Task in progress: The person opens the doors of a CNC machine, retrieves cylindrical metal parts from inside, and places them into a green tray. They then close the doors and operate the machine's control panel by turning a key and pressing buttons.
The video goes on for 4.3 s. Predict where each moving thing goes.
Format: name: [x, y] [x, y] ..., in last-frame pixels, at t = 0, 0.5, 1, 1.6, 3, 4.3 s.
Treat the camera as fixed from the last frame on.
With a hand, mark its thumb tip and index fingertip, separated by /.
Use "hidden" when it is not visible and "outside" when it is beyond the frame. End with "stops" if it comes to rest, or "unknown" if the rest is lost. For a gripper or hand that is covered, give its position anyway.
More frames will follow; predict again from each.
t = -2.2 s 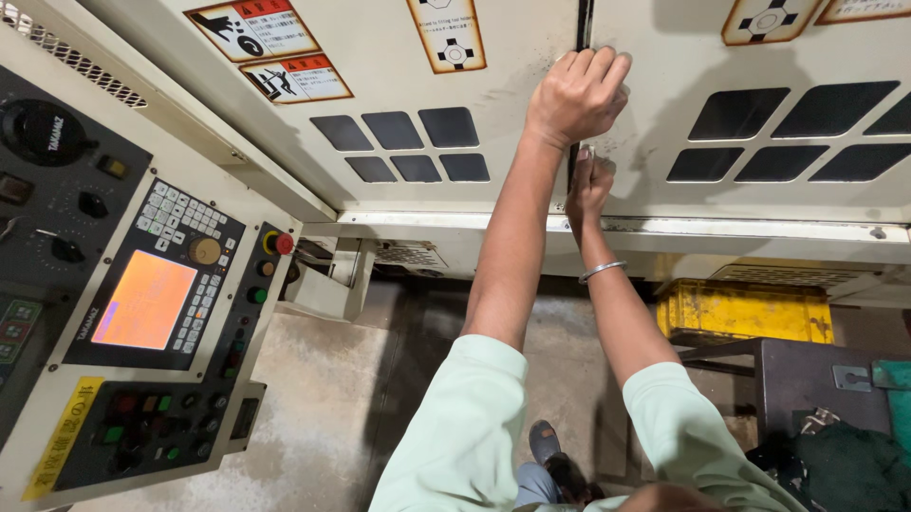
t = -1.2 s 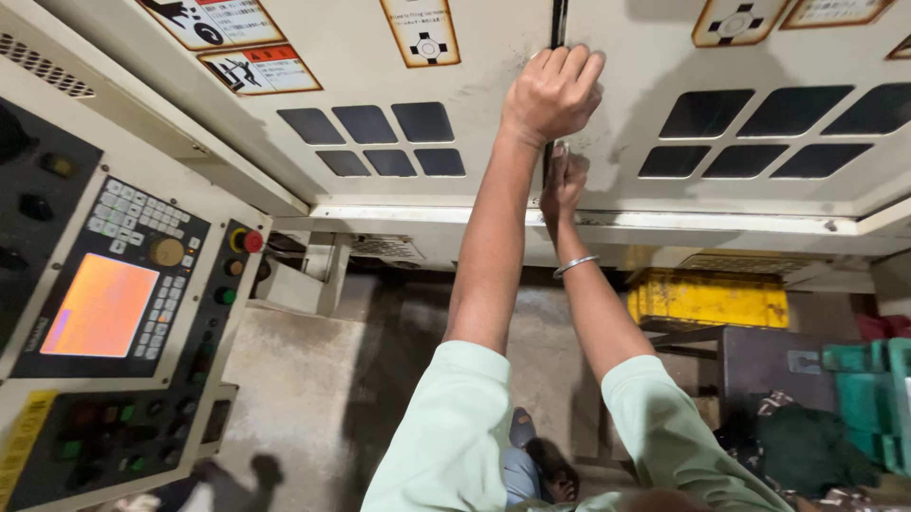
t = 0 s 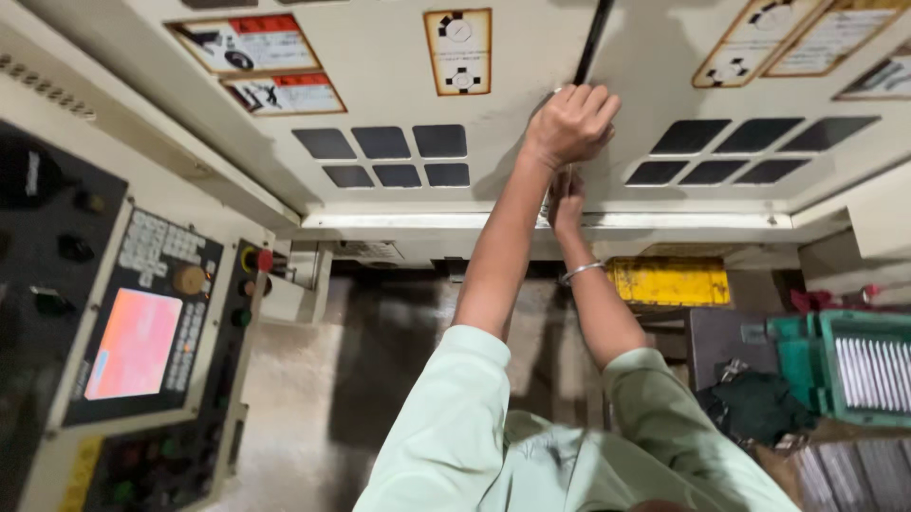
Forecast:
left hand: [607, 119]/[606, 104] [612, 122]/[609, 102] [616, 112]/[601, 88] [439, 322]/[432, 323] [117, 483]/outside [341, 381]/[340, 373]
right hand: [570, 150]/[553, 165] [566, 143]/[549, 162] [544, 142]/[535, 152] [524, 172]/[534, 162] [338, 340]/[334, 345] [351, 369]/[350, 382]

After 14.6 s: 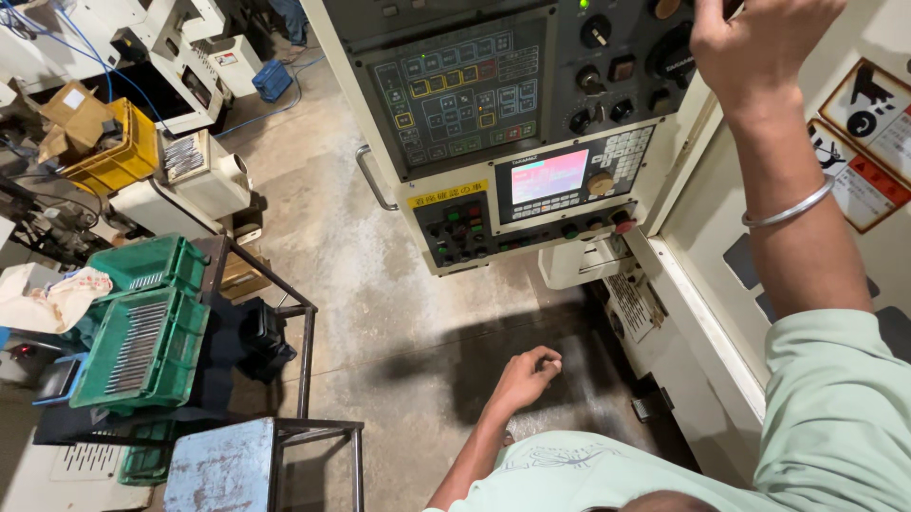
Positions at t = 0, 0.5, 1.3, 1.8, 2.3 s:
right hand: [727, 3]/[743, 22] outside/[717, 22] [706, 4]/[712, 23] [696, 9]/[706, 25] [699, 15]/[702, 32]

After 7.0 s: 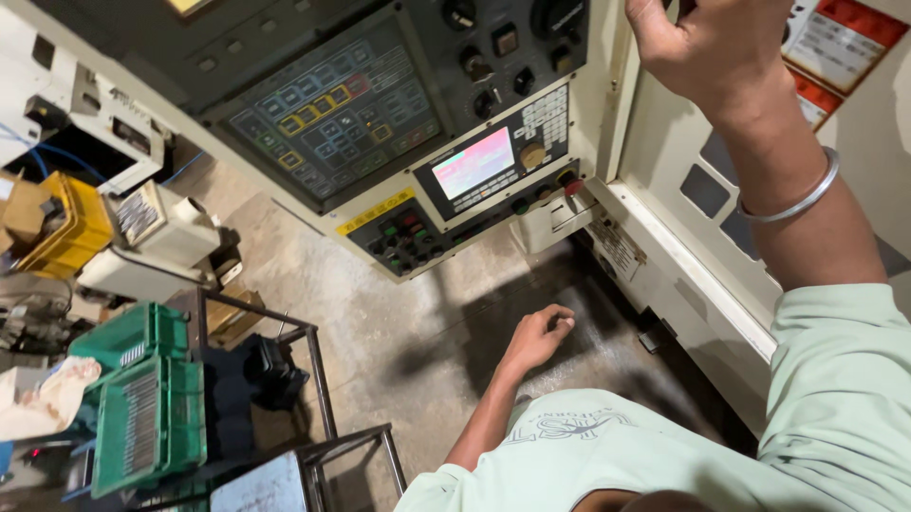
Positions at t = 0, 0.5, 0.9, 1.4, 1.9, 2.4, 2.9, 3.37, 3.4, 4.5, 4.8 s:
left hand: [570, 323]/[569, 316] [588, 318]/[589, 310] [561, 328]/[560, 320] [693, 338]/[702, 332] outside outside outside outside outside stops

